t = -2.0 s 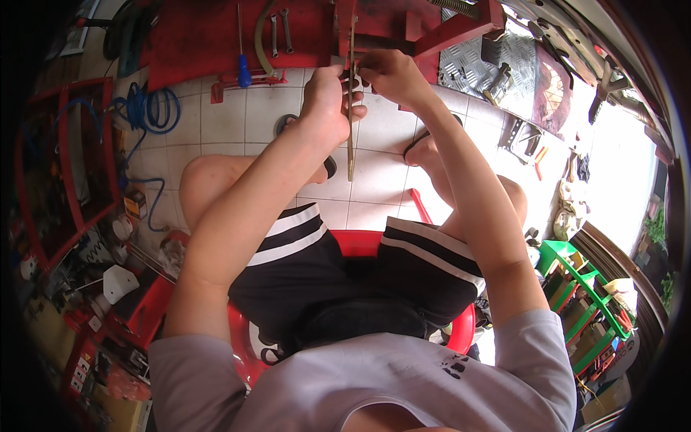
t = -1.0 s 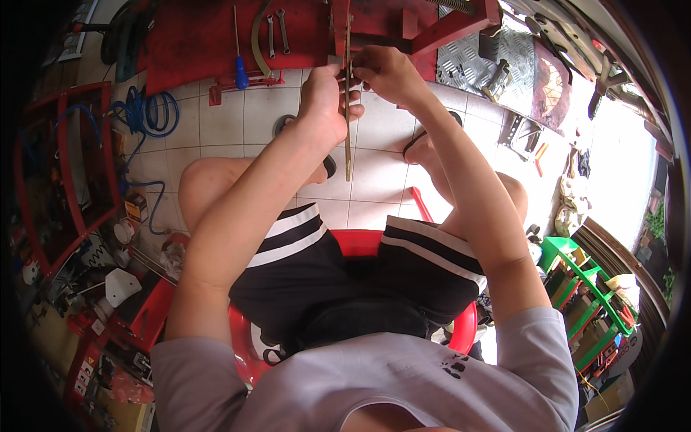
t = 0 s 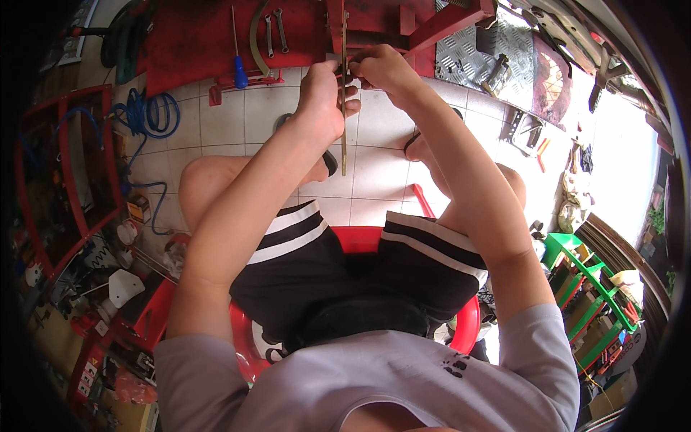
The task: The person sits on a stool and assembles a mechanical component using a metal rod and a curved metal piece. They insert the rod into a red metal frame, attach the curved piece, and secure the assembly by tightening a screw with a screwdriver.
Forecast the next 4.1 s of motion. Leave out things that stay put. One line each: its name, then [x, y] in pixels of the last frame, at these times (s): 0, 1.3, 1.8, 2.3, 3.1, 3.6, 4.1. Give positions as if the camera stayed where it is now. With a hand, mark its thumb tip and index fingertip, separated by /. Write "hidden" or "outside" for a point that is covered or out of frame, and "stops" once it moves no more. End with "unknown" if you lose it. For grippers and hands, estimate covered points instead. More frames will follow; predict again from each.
curved brass-colored metal lever: [344, 100] [341, 101] [340, 97] [366, 105] [360, 103] stops
small metal bolt: hidden hidden hidden [451, 81] [421, 62] [370, 36] [344, 54]
left hand: [337, 67]/[351, 68] [335, 62]/[346, 68] [337, 56]/[343, 63] [360, 64]/[366, 68] [336, 11]/[344, 20] [371, 43]/[372, 31] [335, 54]/[333, 53]
right hand: [352, 69]/[347, 72] [352, 66]/[340, 65] [385, 56]/[387, 69] [457, 82]/[458, 83] [410, 96]/[425, 98] [385, 28]/[369, 34] [376, 59]/[371, 62]

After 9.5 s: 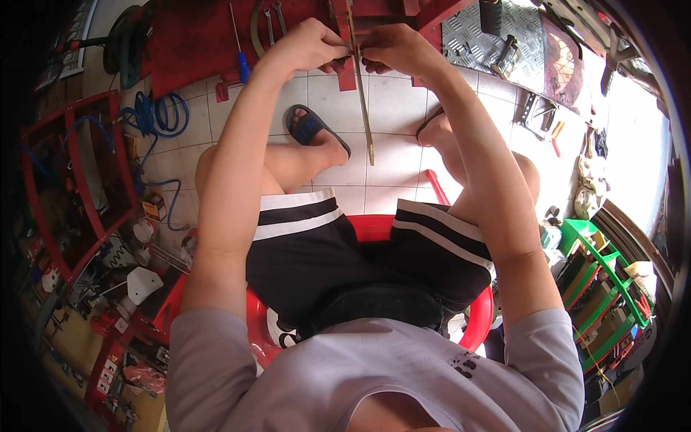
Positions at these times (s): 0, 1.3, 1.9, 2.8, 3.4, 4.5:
left hand: [348, 51]/[347, 59] [351, 51]/[352, 54] [349, 36]/[350, 41] [340, 27]/[337, 34] [351, 37]/[348, 44] [349, 56]/[347, 49]
right hand: [366, 53]/[362, 53] [366, 53]/[362, 52] [366, 51]/[363, 50] [365, 52]/[363, 52] [355, 77]/[368, 97] [350, 90]/[357, 99]

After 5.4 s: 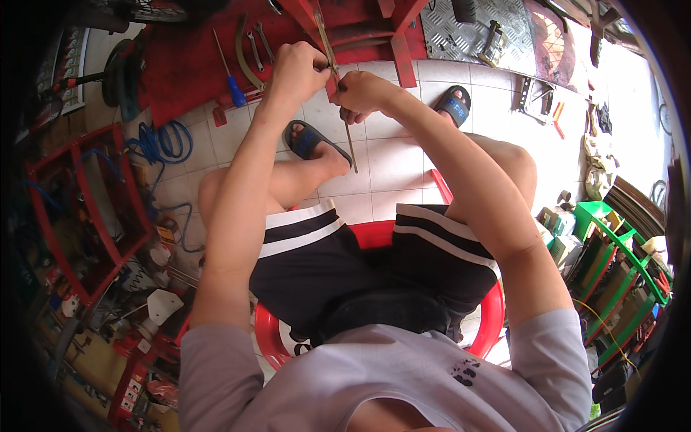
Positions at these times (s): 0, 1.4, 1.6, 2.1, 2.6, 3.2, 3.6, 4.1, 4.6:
left hand: [327, 69]/[326, 61] [309, 35]/[312, 35] [307, 37]/[312, 37] [305, 39]/[310, 31] [308, 38]/[316, 41] [310, 33]/[319, 38] [308, 31]/[314, 40] [307, 40]/[315, 42] [311, 41]/[315, 39]
right hand: [335, 100]/[343, 109] [347, 110]/[347, 122] [348, 111]/[350, 123] [349, 112]/[351, 123] [346, 82]/[348, 69] [328, 74]/[325, 36] [326, 72]/[326, 37] [330, 76]/[334, 46] [343, 101]/[340, 104]

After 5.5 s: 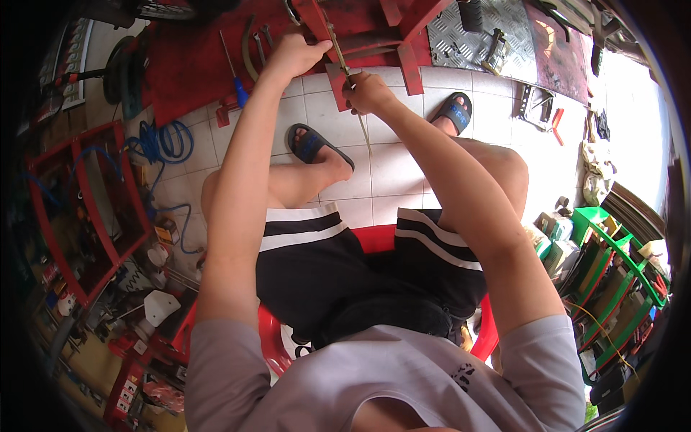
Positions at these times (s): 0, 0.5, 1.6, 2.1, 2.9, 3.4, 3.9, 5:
curved brass-colored metal lever: [353, 94] [349, 89] [339, 118] [337, 118] [345, 112] [355, 106] [355, 111] [354, 78]
left hand: [328, 43]/[320, 33] [331, 40]/[319, 31] [323, 44]/[318, 34] [339, 49]/[337, 59] [320, 51]/[331, 55] [314, 43]/[319, 39] [317, 42]/[320, 34] [378, 136]/[375, 123]
right hand: [345, 92]/[346, 93] [343, 83]/[345, 81] [327, 113]/[333, 123] [326, 105]/[328, 117] [327, 112]/[343, 108] [337, 113]/[353, 109] [334, 115]/[358, 130] [395, 117]/[392, 99]

